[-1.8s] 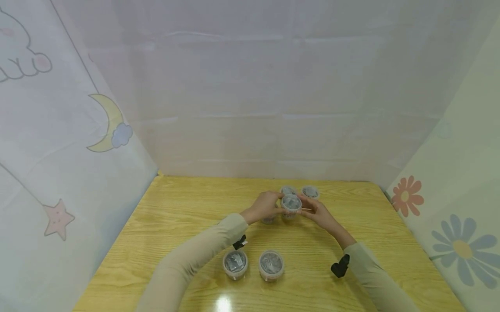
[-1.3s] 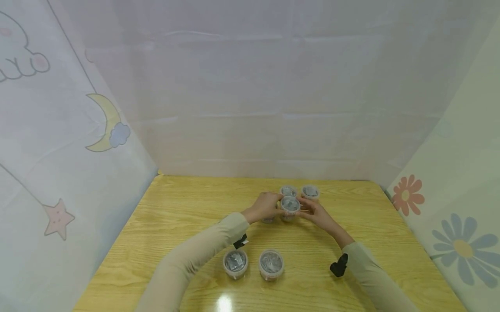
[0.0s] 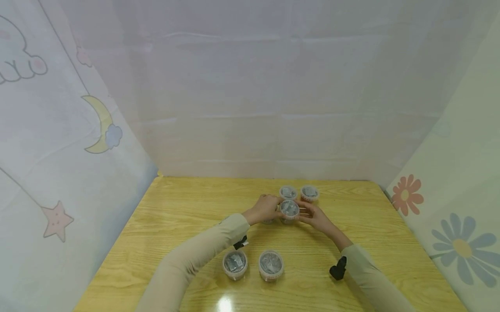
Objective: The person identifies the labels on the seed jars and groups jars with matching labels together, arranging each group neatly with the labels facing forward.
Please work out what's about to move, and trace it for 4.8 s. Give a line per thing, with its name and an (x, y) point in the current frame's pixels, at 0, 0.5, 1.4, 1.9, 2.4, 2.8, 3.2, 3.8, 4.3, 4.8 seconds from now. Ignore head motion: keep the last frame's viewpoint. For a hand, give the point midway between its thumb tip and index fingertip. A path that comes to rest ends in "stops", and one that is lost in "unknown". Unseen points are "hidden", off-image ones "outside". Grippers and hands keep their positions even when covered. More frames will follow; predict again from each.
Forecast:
left hand: (293, 211) (291, 212) (290, 211) (291, 209) (288, 208) (285, 206) (283, 203) (278, 205) (275, 209) (275, 211)

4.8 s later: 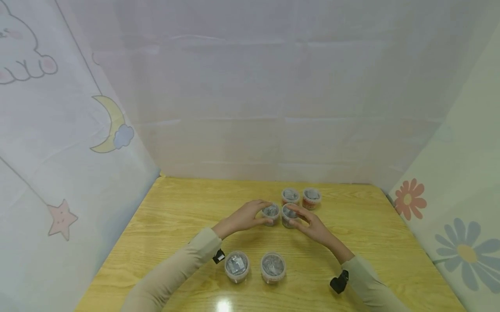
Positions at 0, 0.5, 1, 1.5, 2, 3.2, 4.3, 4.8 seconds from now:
left hand: (277, 213) (278, 217) (276, 220) (275, 225) (277, 229) (277, 241) (277, 258) (278, 262)
right hand: (295, 216) (295, 220) (293, 223) (291, 228) (290, 232) (289, 240) (285, 257) (286, 262)

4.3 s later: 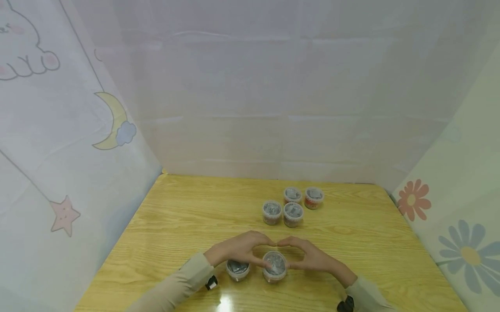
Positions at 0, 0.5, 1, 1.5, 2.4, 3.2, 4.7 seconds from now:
clear seed jar with red label: (274, 266) (274, 266) (275, 266) (274, 266) (274, 261) (274, 254) (271, 238)
left hand: (279, 258) (279, 262) (278, 265) (277, 266) (277, 260) (277, 254) (274, 238)
right hand: (287, 256) (287, 261) (286, 265) (286, 266) (286, 261) (284, 254) (282, 237)

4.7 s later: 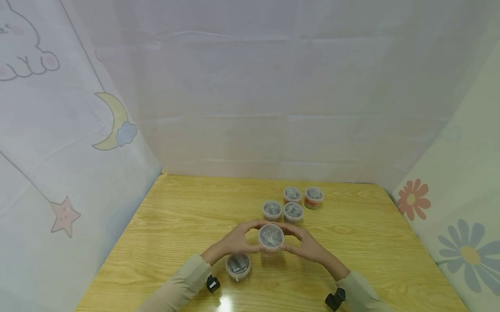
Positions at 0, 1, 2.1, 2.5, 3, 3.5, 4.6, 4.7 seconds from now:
clear seed jar with red label: (271, 238) (271, 232) (271, 228) (271, 226) (272, 225) (273, 225) (270, 221) (270, 221)
left hand: (274, 238) (273, 224) (273, 219) (272, 217) stops
right hand: (282, 237) (282, 226) (281, 223) stops

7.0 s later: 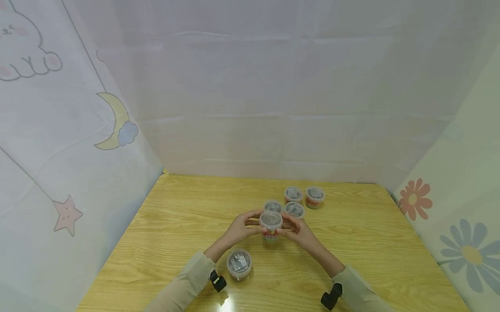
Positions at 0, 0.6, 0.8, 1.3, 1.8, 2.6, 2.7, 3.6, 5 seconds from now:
clear seed jar with red label: (271, 224) (272, 230) (273, 231) stops
left hand: (270, 221) (273, 226) (273, 229) (274, 231) (274, 232) (274, 233) (274, 233) (271, 231) (264, 237)
right hand: (283, 224) (284, 228) (284, 230) (285, 232) (285, 233) (285, 234) (285, 234) (285, 232) (279, 237)

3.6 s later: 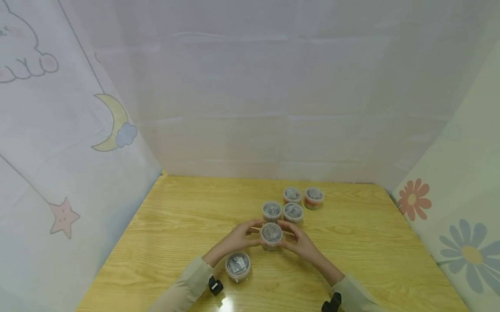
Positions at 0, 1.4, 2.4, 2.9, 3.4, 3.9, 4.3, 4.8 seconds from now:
left hand: (269, 233) (262, 238) (259, 242) (257, 245) (254, 249) (252, 254) (250, 258) (248, 265)
right hand: (284, 234) (277, 238) (272, 248) (267, 258) (263, 262) (260, 264) (257, 267) (255, 268)

